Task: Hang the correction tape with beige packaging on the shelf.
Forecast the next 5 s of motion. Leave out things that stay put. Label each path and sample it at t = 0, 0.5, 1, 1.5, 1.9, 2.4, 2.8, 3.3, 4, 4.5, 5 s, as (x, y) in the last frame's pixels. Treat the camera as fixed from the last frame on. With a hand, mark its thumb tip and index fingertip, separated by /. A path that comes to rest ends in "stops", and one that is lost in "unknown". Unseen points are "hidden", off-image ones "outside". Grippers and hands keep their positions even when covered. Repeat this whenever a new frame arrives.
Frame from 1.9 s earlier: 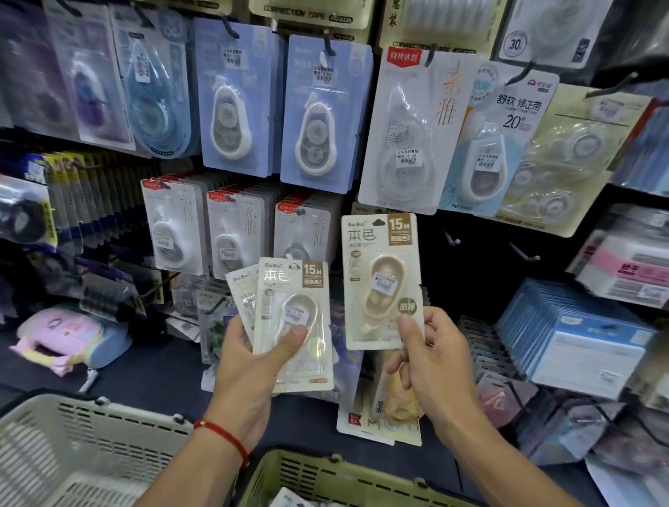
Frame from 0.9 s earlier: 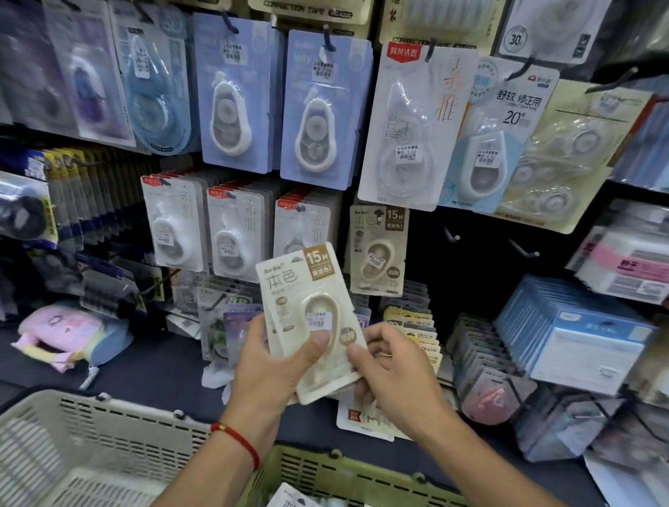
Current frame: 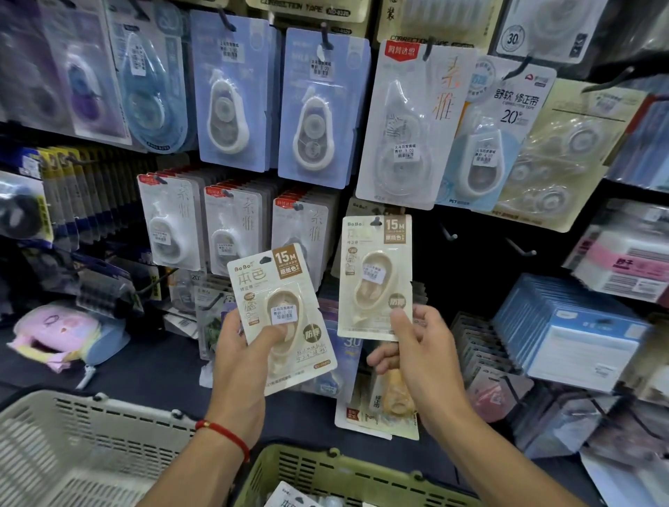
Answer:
beige correction tape pack: (375, 277) (379, 250) hidden hidden hidden hidden hidden hidden hidden hidden hidden
beige correction tape pack: (282, 317) (334, 310) (376, 275) (364, 247) (364, 237) (368, 238) (368, 249) stops
left hand: (285, 330)/(275, 305) (335, 332)/(304, 290) (338, 350)/(320, 296) (311, 303)/(306, 265) (311, 318)/(312, 267) (304, 331)/(312, 285) (309, 449)/(331, 410) outside outside/(292, 500) outside outside
right hand: (396, 309)/(398, 308) (346, 336)/(348, 328) (391, 299)/(389, 296) (378, 332)/(372, 307) (358, 290)/(358, 259) (374, 306)/(370, 288) outside outside outside outside outside

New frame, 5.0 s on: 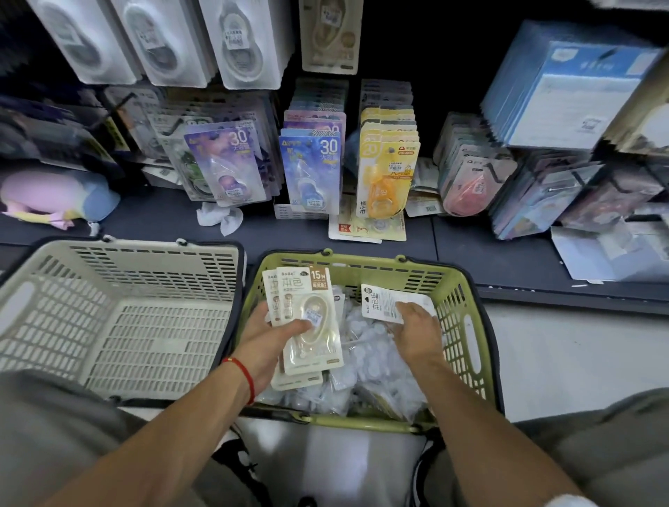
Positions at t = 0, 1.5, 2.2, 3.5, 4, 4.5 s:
beige correction tape pack: (395, 304) (326, 43) (322, 5) (322, 5) hidden hidden
beige correction tape pack: (310, 318) (212, 60) (213, 71) (333, 35) outside hidden
beige correction tape pack: (274, 314) (130, 33) (131, 44) (214, 88) (291, 47) (322, 25)
left hand: (310, 331)/(297, 303) (243, 75)/(183, 47) (244, 88)/(184, 51) (228, 104)/(201, 81) (279, 88)/(248, 45) (291, 98)/(272, 51)
right hand: (396, 323)/(399, 302) (331, 27)/(338, 13) (336, 103)/(348, 108) (351, 100)/(363, 95) (302, 78)/(314, 67) (333, 34)/(347, 40)

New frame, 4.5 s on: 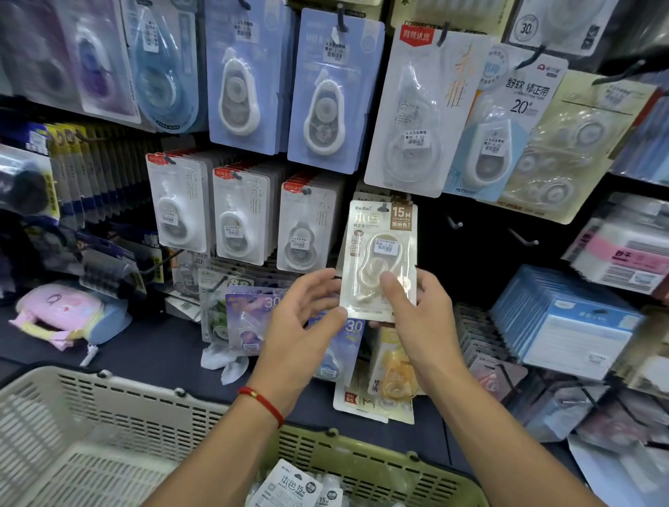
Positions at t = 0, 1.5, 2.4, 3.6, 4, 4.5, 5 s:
beige correction tape pack: (378, 260) (375, 236) (375, 236) (375, 236) (375, 236) (375, 236) hidden
beige correction tape pack: hidden outside outside outside (361, 466) (360, 290) (383, 261)
beige correction tape pack: hidden outside (393, 453) (218, 487) (303, 428) (295, 276) (282, 287)
beige correction tape pack: hidden outside (279, 483) (252, 443) (269, 394) (293, 328) (318, 257)
left hand: (344, 309)/(336, 272) outside/(280, 468) outside/(266, 492) (242, 506)/(228, 466) (326, 446)/(327, 417) (338, 300)/(325, 274) (304, 300)/(281, 275)
right hand: (386, 269)/(393, 267) outside outside/(420, 487) outside/(318, 506) (348, 498)/(368, 429) (368, 283)/(385, 267) (396, 251)/(396, 252)

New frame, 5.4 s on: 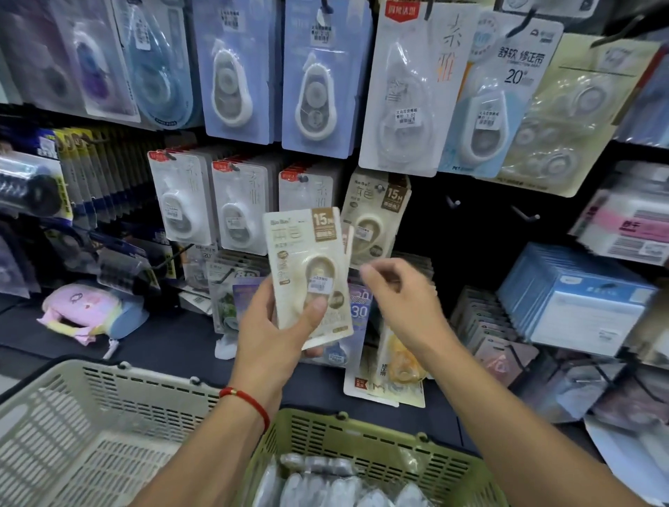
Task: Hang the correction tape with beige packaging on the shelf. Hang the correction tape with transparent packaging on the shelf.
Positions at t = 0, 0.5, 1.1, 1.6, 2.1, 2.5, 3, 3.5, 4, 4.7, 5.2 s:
beige correction tape pack: (308, 276) (373, 254) (375, 239) hidden hidden hidden hidden hidden hidden hidden hidden
beige correction tape pack: (346, 251) (306, 274) (291, 259) (371, 244) (378, 273) stops
green shopping basket: (366, 465) (366, 465) (366, 465) (366, 465) (366, 465) (366, 465) outside outside outside outside outside
left hand: (327, 297)/(305, 270) (305, 289)/(299, 275) (287, 279)/(275, 263) (347, 304)/(324, 260) (354, 307)/(354, 254) (370, 316)/(379, 258) outside/(300, 452) outside/(318, 475) outside/(332, 483) outside outside
right hand: (362, 267)/(365, 267) (395, 240)/(390, 249) (391, 239)/(409, 238) (375, 246)/(378, 239) (390, 264)/(410, 244) (415, 333)/(411, 318) outside outside outside outside outside

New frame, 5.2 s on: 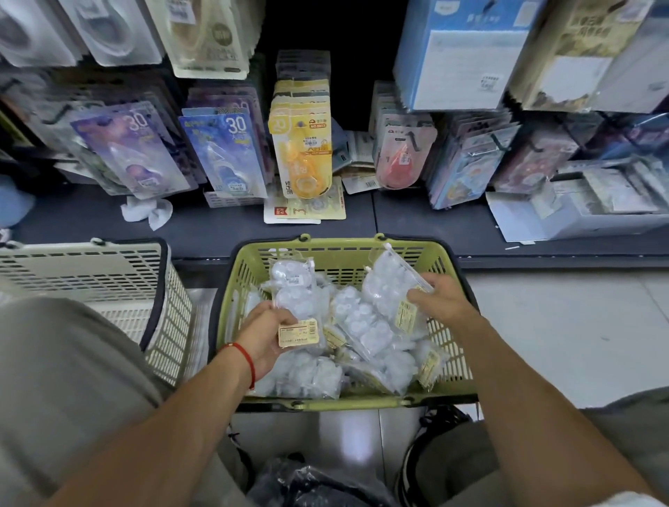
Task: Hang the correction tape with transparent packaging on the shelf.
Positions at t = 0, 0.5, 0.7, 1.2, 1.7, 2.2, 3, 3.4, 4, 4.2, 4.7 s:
transparent correction tape pack: (361, 322) (354, 319) (352, 318) (348, 317) (350, 233) (296, 49) (271, 2) outside hidden hidden hidden
transparent correction tape pack: (296, 305) (315, 295) (308, 300) (271, 300) (289, 255) (208, 33) outside outside outside outside outside
transparent correction tape pack: (395, 292) (346, 289) (334, 295) (301, 304) (252, 237) outside outside outside outside outside outside
left hand: (295, 324)/(286, 314) (333, 296)/(315, 292) (330, 310)/(316, 294) (288, 310)/(284, 305) (303, 269)/(297, 255) (261, 55)/(208, 19) outside outside outside outside outside
right hand: (411, 297)/(406, 290) (355, 313)/(347, 299) (343, 314)/(330, 315) (361, 334)/(370, 306) (365, 265)/(352, 238) (295, 28)/(301, 30) outside outside outside outside outside

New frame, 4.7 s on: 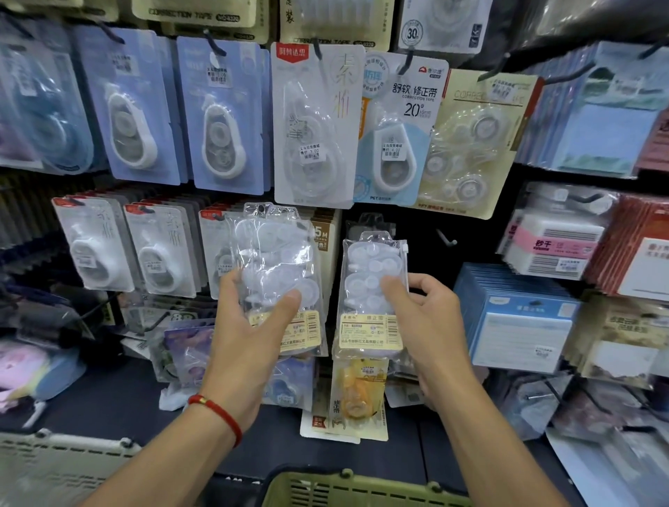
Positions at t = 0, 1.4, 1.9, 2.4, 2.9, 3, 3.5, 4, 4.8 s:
transparent correction tape pack: (372, 295) (372, 255) hidden hidden hidden hidden hidden hidden hidden
transparent correction tape pack: (276, 280) (318, 295) (366, 295) (372, 298) (371, 305) (371, 301) (376, 300) (363, 271) (364, 243)
left hand: (299, 284)/(258, 256) (320, 312)/(317, 282) (337, 341)/(336, 298) (341, 345)/(343, 302) (336, 348)/(338, 307) (337, 348)/(339, 308) (345, 340)/(344, 299) (310, 323)/(313, 276) (296, 348)/(307, 284)
right hand: (384, 275)/(384, 280) (361, 291)/(359, 289) (381, 279)/(382, 306) (385, 283)/(388, 308) (387, 288)/(400, 320) (387, 286)/(394, 315) (391, 282)/(388, 308) (377, 313)/(381, 288) (371, 289)/(369, 261)

